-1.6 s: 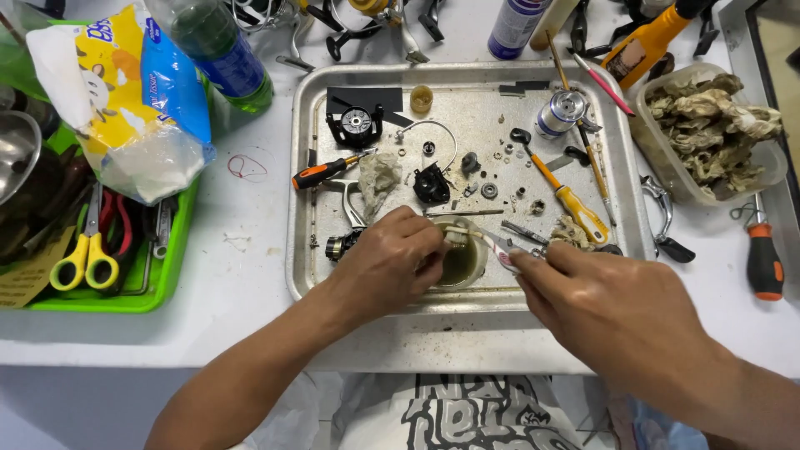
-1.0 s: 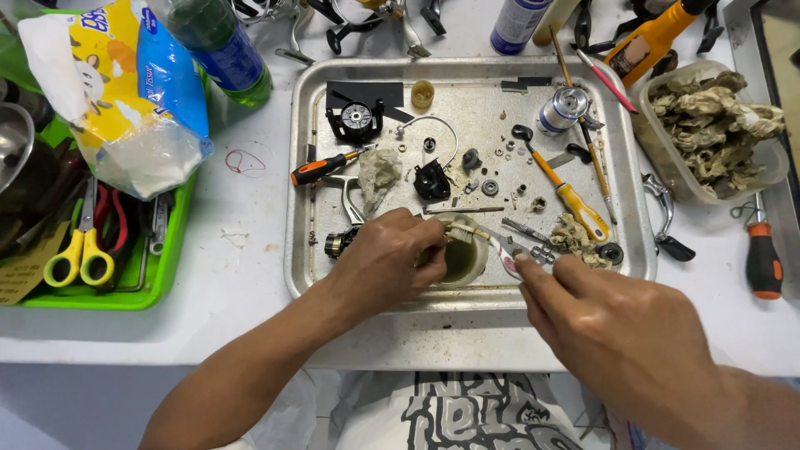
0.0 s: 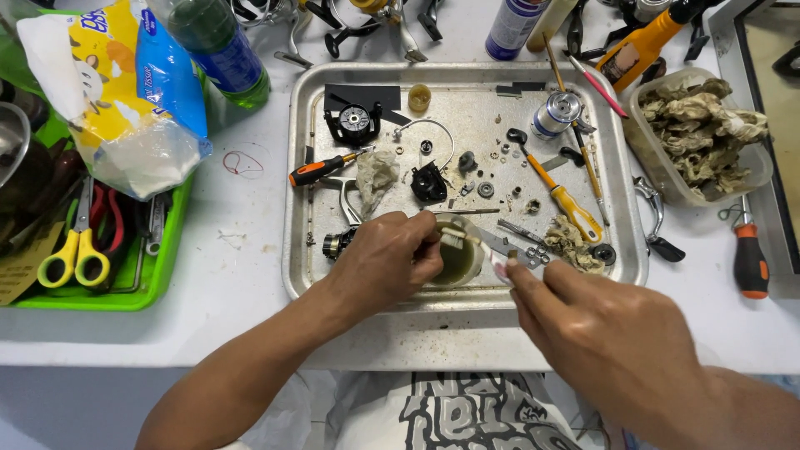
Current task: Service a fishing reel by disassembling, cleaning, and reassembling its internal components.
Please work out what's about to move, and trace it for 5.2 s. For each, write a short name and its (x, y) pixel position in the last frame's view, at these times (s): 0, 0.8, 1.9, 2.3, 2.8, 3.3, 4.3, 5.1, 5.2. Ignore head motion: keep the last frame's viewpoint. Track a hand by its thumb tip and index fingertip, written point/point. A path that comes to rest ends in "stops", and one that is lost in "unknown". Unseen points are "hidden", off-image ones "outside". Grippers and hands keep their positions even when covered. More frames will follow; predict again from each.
white and pink toothbrush: (498, 265) (497, 262) (502, 274) (514, 256) (494, 261) (495, 261) (499, 265) (517, 215) (494, 218)
left hand: (433, 248)/(428, 247) (434, 248)/(428, 249) (434, 249)/(435, 242) (435, 254)/(434, 250) (439, 262)/(440, 258) (439, 263)/(435, 261) (441, 253)/(441, 253) (448, 266)/(455, 255) (453, 263)/(458, 255)
right hand: (511, 300)/(509, 268) (513, 288)/(510, 263) (525, 292)/(525, 282) (539, 297)/(531, 265) (512, 292)/(508, 265) (517, 296)/(509, 266) (517, 298)/(512, 272) (532, 252)/(514, 234) (499, 259)/(487, 245)

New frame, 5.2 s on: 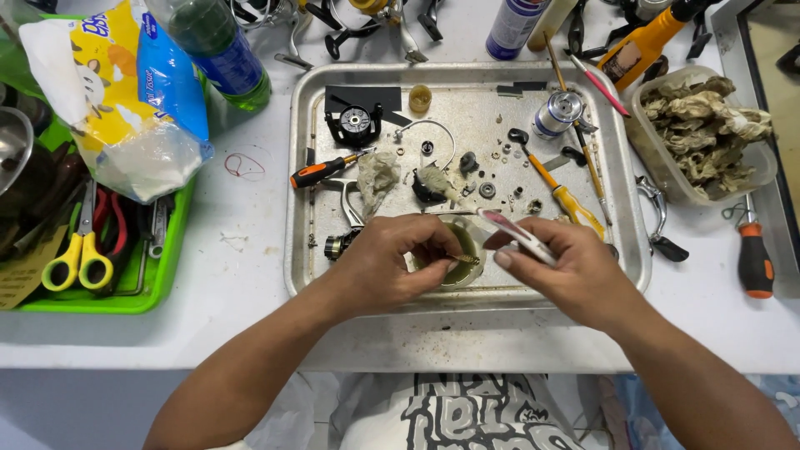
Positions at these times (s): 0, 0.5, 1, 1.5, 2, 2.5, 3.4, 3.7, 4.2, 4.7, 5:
white and pink toothbrush: (491, 217) (482, 206) (499, 219) (503, 265) (505, 251) (497, 261) (492, 269) (495, 270) (512, 256) (513, 262) (507, 271)
small brass pinion gear: (464, 259) (469, 238) hidden hidden hidden hidden hidden hidden hidden hidden hidden
left hand: (450, 263)/(455, 254) (460, 255)/(464, 225) (430, 242)/(441, 234) (434, 247)/(432, 238) (431, 251)/(433, 251) (442, 249)/(440, 249) (440, 247)/(434, 247) (441, 247)/(435, 247) (441, 243)/(431, 244) (435, 249)/(446, 232) (434, 251)/(439, 239)
right hand: (497, 258)/(485, 245) (474, 253)/(474, 248) (529, 236)/(506, 225) (542, 287)/(521, 270) (539, 282)/(524, 256) (526, 291)/(516, 271) (518, 300)/(512, 279) (521, 299)/(515, 283) (542, 299)/(533, 269) (541, 297)/(537, 275) (532, 299)/(525, 278)

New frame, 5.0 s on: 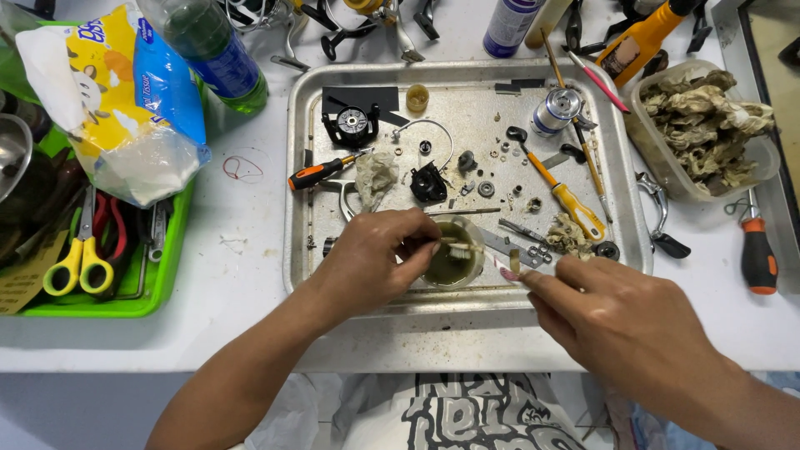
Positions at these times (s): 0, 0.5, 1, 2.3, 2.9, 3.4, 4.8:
white and pink toothbrush: (506, 271) (497, 275) (496, 271) (510, 284) (499, 274) (497, 281) (535, 273)
left hand: (433, 252)/(438, 240) (432, 252)/(433, 260) (428, 255)/(429, 257) (437, 252)/(436, 247) (438, 256)/(439, 259) (439, 250)/(436, 253) (426, 250)/(426, 245)
right hand: (533, 299)/(525, 279) (526, 307)/(518, 289) (520, 305)/(514, 281) (533, 308)/(526, 291) (522, 303)/(519, 286) (515, 305)/(516, 291) (555, 297)/(551, 274)

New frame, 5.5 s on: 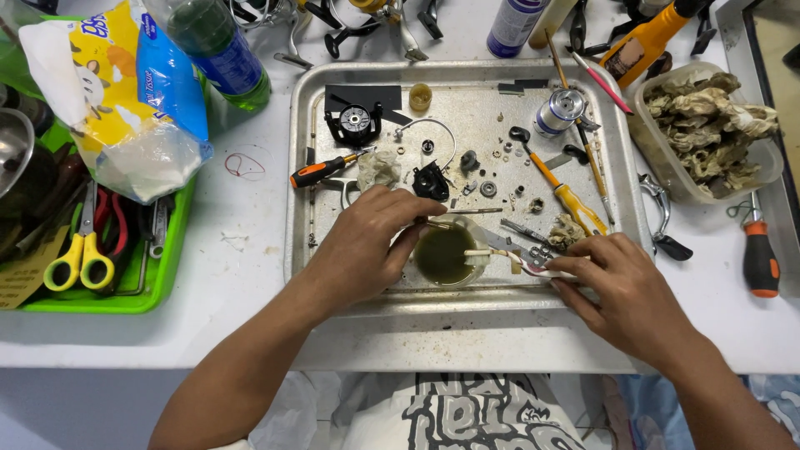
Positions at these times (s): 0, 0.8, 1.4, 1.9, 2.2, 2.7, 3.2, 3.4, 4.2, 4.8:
white and pink toothbrush: (531, 267) (527, 270) (527, 270) (527, 270) (527, 270) (527, 270) (531, 265) (533, 261) (500, 256) (501, 260)
small brass pinion gear: (436, 224) (420, 220) (408, 217) stops
long thin metal shaft: (465, 211) (465, 211) (452, 219) (474, 218) (463, 213) (452, 218) (427, 233) (424, 232) hidden hidden
left hand: (423, 235)/(440, 210) (425, 236)/(430, 233) (396, 216)/(396, 215) (411, 221)/(403, 204) (425, 230)/(417, 221) (417, 220)/(410, 220) (409, 228)/(400, 231) (412, 230)/(402, 230) (434, 254)/(422, 251) (427, 256)/(428, 235)
right hand: (555, 286)/(549, 266) (509, 213)/(507, 202) (490, 216)/(491, 202) (512, 215)/(517, 202) (510, 224)/(514, 205) (490, 228)/(492, 210) (541, 283)/(539, 263) (545, 282)/(545, 259) (522, 277)/(517, 262) (518, 281)/(516, 261)

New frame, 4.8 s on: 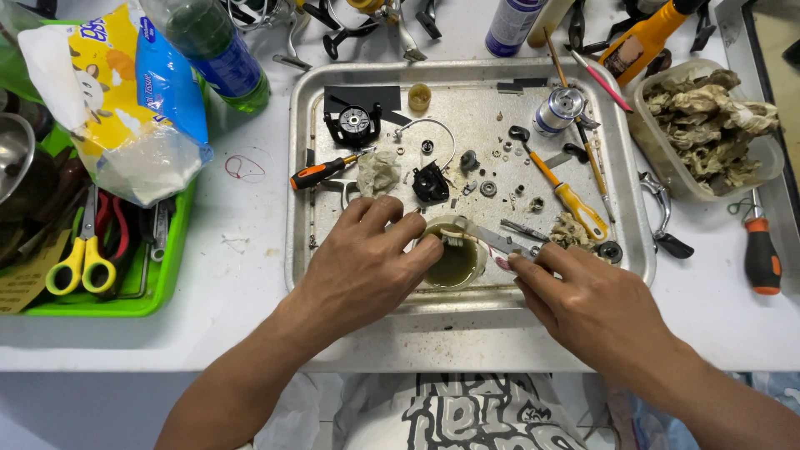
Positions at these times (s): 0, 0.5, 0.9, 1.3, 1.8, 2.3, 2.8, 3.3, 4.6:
white and pink toothbrush: (502, 261) (498, 268) (499, 263) (497, 267) (496, 273) (493, 275) (494, 265) (494, 270) (512, 272)
left hand: (429, 258)/(429, 237) (423, 252)/(425, 245) (434, 252)/(420, 246) (438, 254)/(417, 249) (439, 252)/(416, 250) (439, 256)/(420, 252) (436, 248)/(410, 250) (440, 259)/(413, 251) (414, 236)/(391, 240)
right hand: (520, 282)/(517, 262) (514, 289)/(511, 269) (518, 284)/(513, 266) (513, 287)/(511, 269) (514, 297)/(512, 272) (508, 297)/(505, 274) (510, 286)/(508, 265) (512, 294)/(508, 271) (534, 290)/(522, 275)

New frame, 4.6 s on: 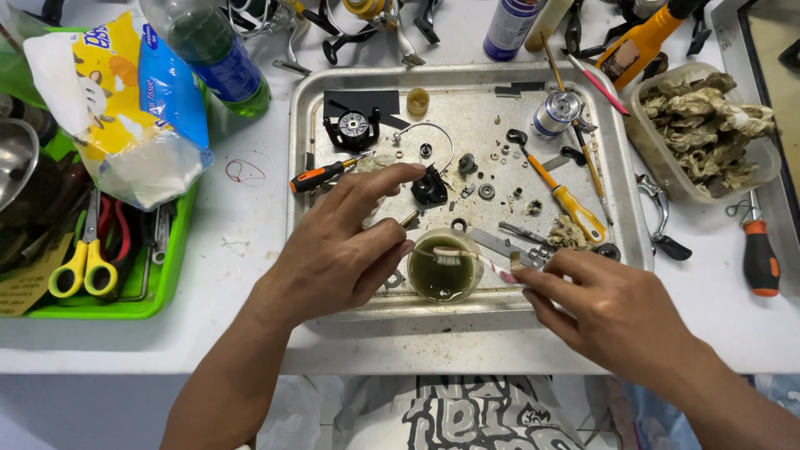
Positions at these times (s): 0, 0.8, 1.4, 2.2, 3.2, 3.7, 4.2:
white and pink toothbrush: (508, 275) (530, 262) (511, 233) (498, 232) (484, 227) (477, 226) (475, 227)
long thin metal shaft: hidden (420, 249) (465, 280) (475, 256) (470, 253) (468, 254) (462, 254)
left hand: (409, 240)/(386, 244) (384, 237)/(376, 240) (427, 295)/(413, 284) (462, 275)/(455, 246) (448, 269)/(427, 256) (448, 275)/(427, 258) (442, 270)/(425, 262)
right hand: (529, 293)/(518, 277) (568, 277)/(545, 266) (511, 263)/(504, 266) (517, 256)/(518, 240) (500, 246)/(507, 236) stops

